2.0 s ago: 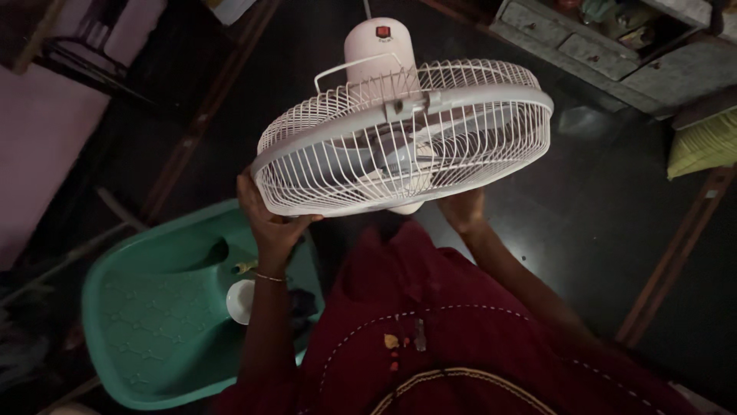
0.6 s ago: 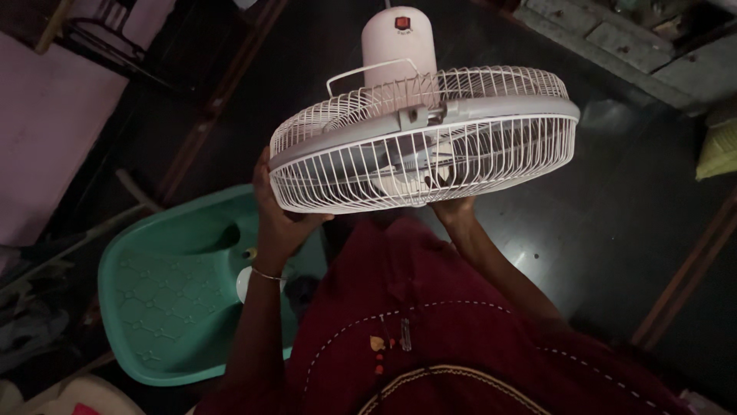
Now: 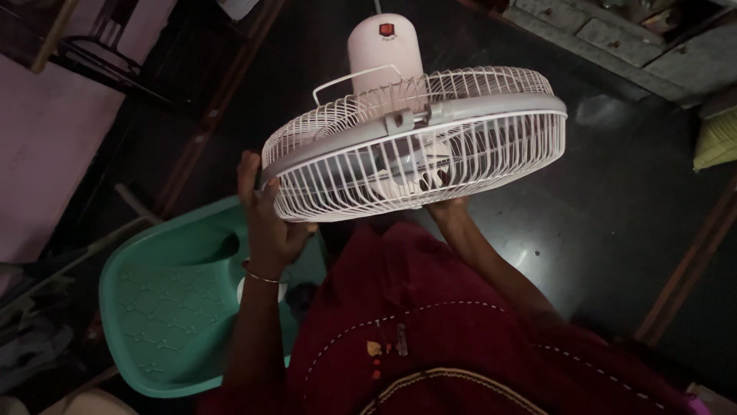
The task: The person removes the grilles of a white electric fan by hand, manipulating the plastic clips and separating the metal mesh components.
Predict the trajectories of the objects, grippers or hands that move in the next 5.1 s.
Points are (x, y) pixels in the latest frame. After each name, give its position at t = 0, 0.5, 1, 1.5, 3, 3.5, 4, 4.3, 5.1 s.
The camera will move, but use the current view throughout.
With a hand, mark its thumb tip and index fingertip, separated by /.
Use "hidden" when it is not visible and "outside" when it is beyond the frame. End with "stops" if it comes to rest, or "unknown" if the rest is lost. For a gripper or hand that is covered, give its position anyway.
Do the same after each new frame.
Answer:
white electric fan: (397, 98) (397, 103) (391, 102) (392, 104) (388, 114) (393, 120) (391, 111) stops
white wire front fan grille: (420, 169) (400, 174) (403, 173) (405, 171) (403, 180) (404, 185) (403, 177) stops
left hand: (320, 224)/(275, 175) (394, 205)/(383, 148) (401, 215)/(395, 148) (400, 218)/(395, 149) (395, 173)/(378, 129) (372, 175)/(395, 122) (379, 162)/(388, 109) (392, 216)/(386, 119) (391, 210)/(395, 130)
right hand: (462, 158)/(440, 147) (465, 159)/(435, 146) (464, 158)/(433, 144) (457, 156)/(432, 141) (452, 158)/(431, 137) stops

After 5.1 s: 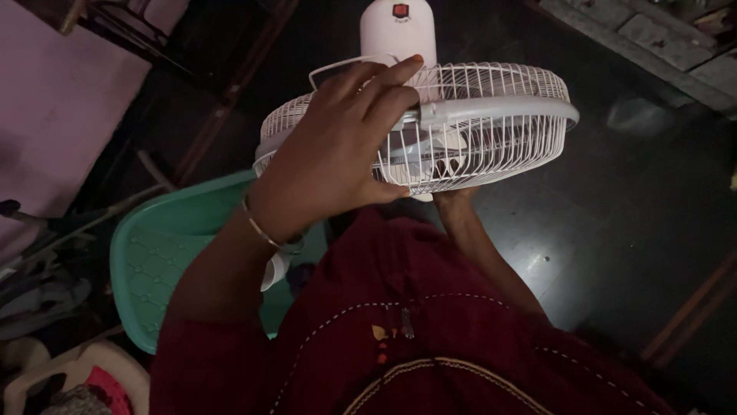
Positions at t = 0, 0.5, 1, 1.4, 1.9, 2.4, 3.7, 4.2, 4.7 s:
white electric fan: (415, 88) (415, 87) (406, 92) (399, 87) (411, 85) (435, 79) (450, 70) (455, 74) (454, 78)
white wire front fan grille: (420, 157) (421, 154) (416, 163) (395, 160) (409, 158) (429, 159) (429, 143) (433, 147) (436, 152)
left hand: (404, 190)/(413, 102) (401, 190)/(414, 99) (392, 189)/(403, 70) (398, 184)/(393, 70) (403, 190)/(410, 82) (443, 190)/(472, 58) (412, 166)/(489, 37) (417, 182)/(464, 69) (418, 181)/(447, 89)
right hand: (489, 140)/(459, 116) (486, 152)/(459, 116) (469, 170)/(450, 160) (448, 169)/(435, 160) (469, 171)/(443, 157) (476, 181)/(454, 164) (484, 174)/(465, 157) (486, 178)/(466, 157) (492, 177)/(469, 162)

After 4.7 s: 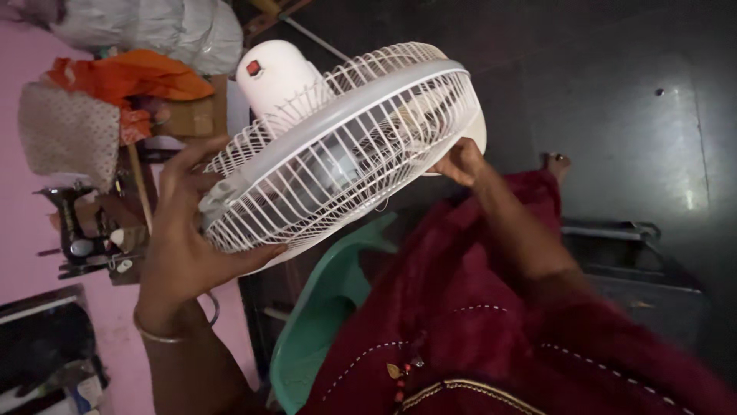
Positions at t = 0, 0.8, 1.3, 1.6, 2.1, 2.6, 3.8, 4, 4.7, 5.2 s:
white electric fan: (309, 115) (294, 121) (314, 110) (314, 103) (311, 101) (318, 101) (315, 92) (279, 117) (259, 142) (266, 144)
white wire front fan grille: (348, 173) (335, 179) (361, 164) (357, 159) (352, 167) (349, 166) (353, 147) (288, 188) (278, 214) (283, 217)
left hand: (282, 246)/(236, 177) (263, 261)/(211, 197) (295, 243)/(208, 173) (297, 230)/(188, 206) (315, 238)/(231, 207) (333, 228)/(259, 193) (315, 207)/(244, 186) (313, 209)/(246, 190) (322, 211)/(256, 187) (325, 213)/(263, 193)
right hand: (444, 132)/(419, 135) (442, 128)/(421, 137) (435, 119)/(410, 125) (436, 119)/(406, 127) (423, 119)/(394, 126) (415, 123)/(386, 123) (436, 123)/(412, 127) (461, 113)/(442, 116) (250, 181)/(205, 163) (260, 175)/(232, 156)

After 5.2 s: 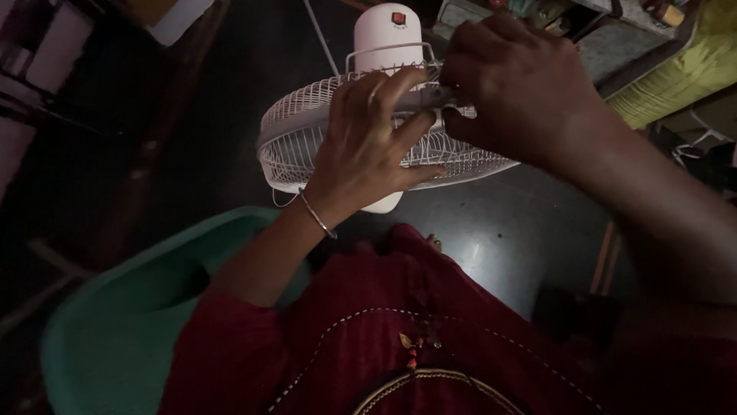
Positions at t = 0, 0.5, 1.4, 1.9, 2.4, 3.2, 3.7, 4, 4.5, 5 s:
white electric fan: (389, 83) (386, 80) (417, 76) (398, 79) (347, 116) (364, 99) (364, 99) (364, 99) (364, 99) (359, 89)
white wire front fan grille: (403, 152) (397, 151) (425, 148) (380, 148) (384, 168) (352, 173) (337, 171) (336, 171) (373, 141) (370, 131)
left hand: (439, 174)/(421, 121) (445, 169)/(426, 119) (366, 189)/(324, 163) (337, 174)/(325, 178) (330, 170)/(330, 170) (333, 157)/(335, 158) (256, 189)/(239, 173) (247, 185)/(253, 167) (299, 162)/(315, 148) (295, 150)/(306, 138)
right hand: (450, 107)/(455, 76) (443, 103)/(457, 72) (486, 83)/(485, 56) (415, 97)/(407, 74) (374, 137)/(366, 106) (395, 205)/(396, 192) (453, 158)/(444, 160) (462, 156)/(454, 156) (483, 158)/(495, 178) (437, 190)/(479, 135)

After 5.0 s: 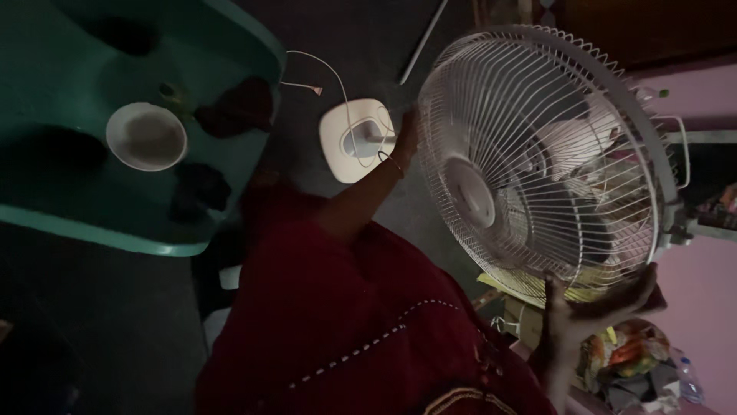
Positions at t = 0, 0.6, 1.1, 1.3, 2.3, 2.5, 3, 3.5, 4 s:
white electric fan: (564, 150) (572, 166) (563, 177) (561, 167) (568, 181) stops
white wire front fan grille: (518, 175) (518, 186) (510, 199) (504, 192) (501, 201) (502, 202) (504, 208) (500, 208) (506, 206)
left hand: (414, 108)/(417, 106) (409, 117)/(414, 118) (399, 139)/(405, 138) (396, 142)/(404, 137) (400, 148)/(422, 139) (400, 149)/(422, 139) (416, 179)/(429, 155) (420, 194)/(428, 160) (426, 192)/(429, 152)
right hand: (556, 270)/(652, 278) (574, 262)/(661, 270) (577, 278)/(667, 273) (575, 278)/(664, 263) (568, 290)/(674, 287) (568, 291)/(677, 284) (566, 296)/(683, 288) (558, 294)/(681, 288) (635, 293)/(672, 281)

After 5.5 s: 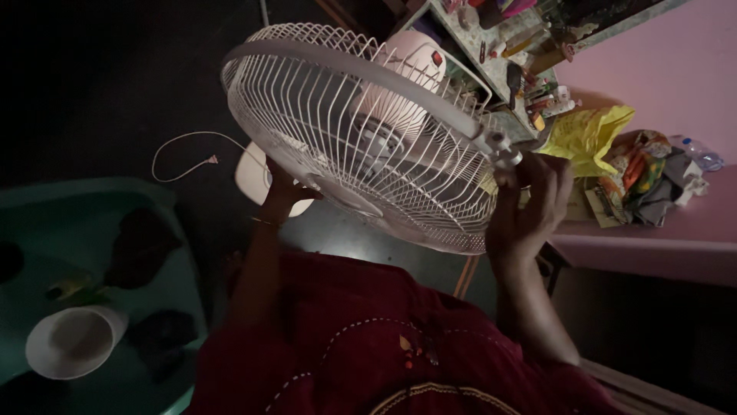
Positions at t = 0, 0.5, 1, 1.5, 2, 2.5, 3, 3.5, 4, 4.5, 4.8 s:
left hand: (319, 197)/(273, 144) (320, 192)/(268, 140) (316, 190)/(262, 142) (314, 187)/(257, 139) (314, 189)/(258, 139) (316, 190)/(259, 137) (314, 189)/(258, 137) (316, 189)/(257, 137) (298, 176)/(261, 138) (281, 164)/(255, 138) (282, 166)/(256, 138)
right hand: (508, 166)/(519, 152) (502, 157)/(524, 149) (503, 162)/(514, 164) (497, 152)/(480, 120) (482, 160)/(480, 117) (470, 171)/(479, 126) (421, 195)/(467, 128) (426, 194)/(469, 132) (443, 185)/(471, 133) (436, 194)/(473, 128) (426, 216)/(466, 129)

